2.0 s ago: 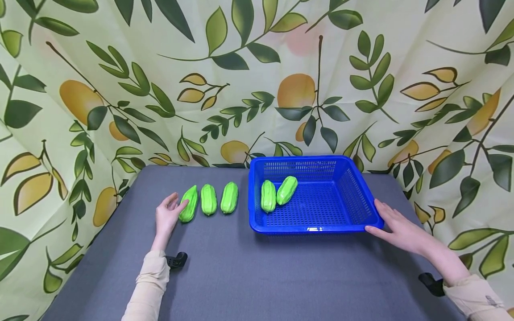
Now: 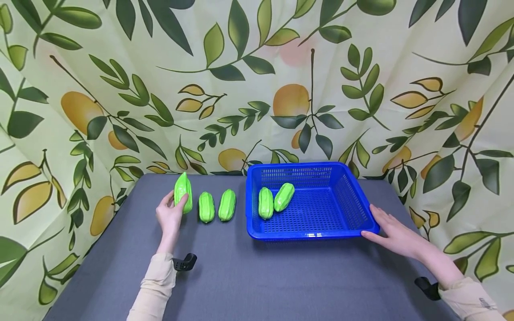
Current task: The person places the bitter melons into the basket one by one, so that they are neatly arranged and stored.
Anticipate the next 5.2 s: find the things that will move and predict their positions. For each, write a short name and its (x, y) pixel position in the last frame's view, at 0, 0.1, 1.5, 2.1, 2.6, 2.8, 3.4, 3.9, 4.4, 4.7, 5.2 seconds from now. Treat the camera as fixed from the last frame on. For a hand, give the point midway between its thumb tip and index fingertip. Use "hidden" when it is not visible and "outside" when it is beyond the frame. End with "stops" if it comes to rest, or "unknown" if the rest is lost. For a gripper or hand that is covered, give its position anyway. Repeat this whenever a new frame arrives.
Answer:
green bitter melon: (183, 193) (186, 190) (230, 165) (244, 162) (256, 161) (264, 161) (270, 159) (275, 158) (288, 159) (297, 160) (302, 163)
left hand: (181, 193) (184, 191) (229, 165) (244, 161) (256, 159) (265, 160) (272, 156) (276, 155) (290, 157) (300, 156) (306, 160)

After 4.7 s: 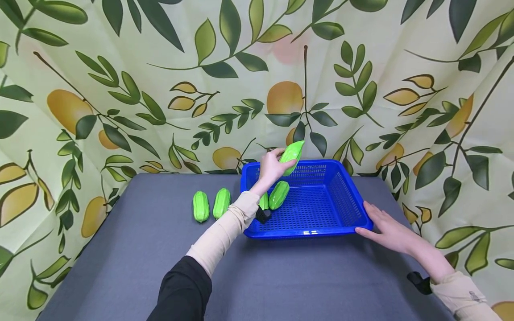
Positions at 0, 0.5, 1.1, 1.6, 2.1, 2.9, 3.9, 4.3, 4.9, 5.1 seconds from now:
green bitter melon: (292, 158) (296, 161) (298, 170) (300, 177) (298, 182) (298, 187) (296, 193) (295, 198) stops
left hand: (294, 155) (300, 158) (301, 168) (303, 175) (303, 180) (303, 186) (302, 191) (302, 189) (307, 176) (305, 172)

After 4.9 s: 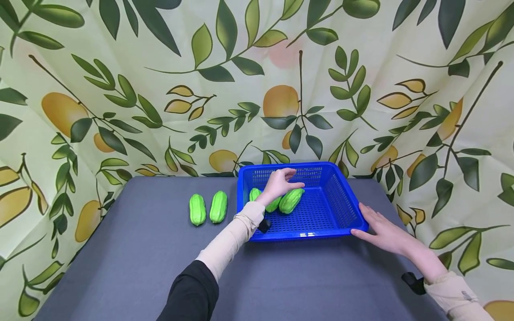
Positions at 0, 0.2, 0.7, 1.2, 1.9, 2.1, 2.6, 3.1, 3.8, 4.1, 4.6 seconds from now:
left hand: (303, 178) (302, 174) (298, 167) (285, 164) (253, 161) (239, 162) (212, 174) (193, 180) (170, 184) (178, 192) (188, 201)

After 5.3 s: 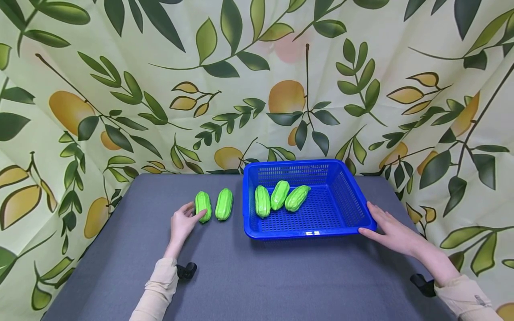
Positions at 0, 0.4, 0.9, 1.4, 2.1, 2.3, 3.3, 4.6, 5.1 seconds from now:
green bitter melon: (203, 206) (203, 206) (203, 205) (203, 205) (195, 196) (191, 189) (188, 163) (228, 147) (257, 144)
left hand: (199, 208) (200, 208) (203, 208) (203, 208) (193, 200) (190, 192) (187, 167) (230, 150) (259, 146)

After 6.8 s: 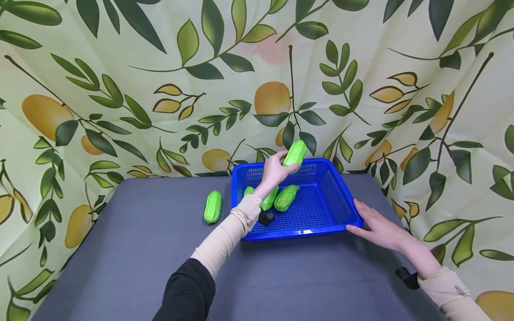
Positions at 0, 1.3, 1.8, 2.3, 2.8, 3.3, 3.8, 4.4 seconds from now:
green bitter melon: (294, 156) (304, 179) (306, 185) (305, 188) (304, 189) (304, 192) (304, 197) (302, 196)
left hand: (298, 158) (309, 181) (311, 187) (309, 190) (309, 197) (308, 199) (307, 192) (307, 172)

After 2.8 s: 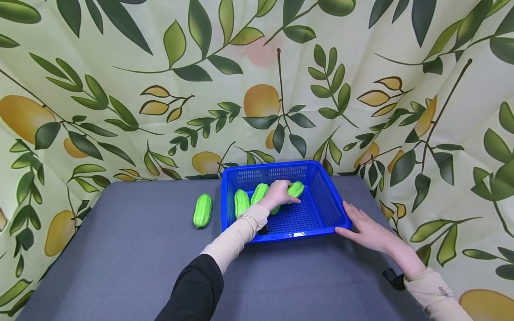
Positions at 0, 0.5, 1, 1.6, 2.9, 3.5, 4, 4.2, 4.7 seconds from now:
left hand: (299, 199) (299, 201) (297, 194) (296, 174) (225, 164) (194, 173) (190, 184) (191, 189) (193, 200)

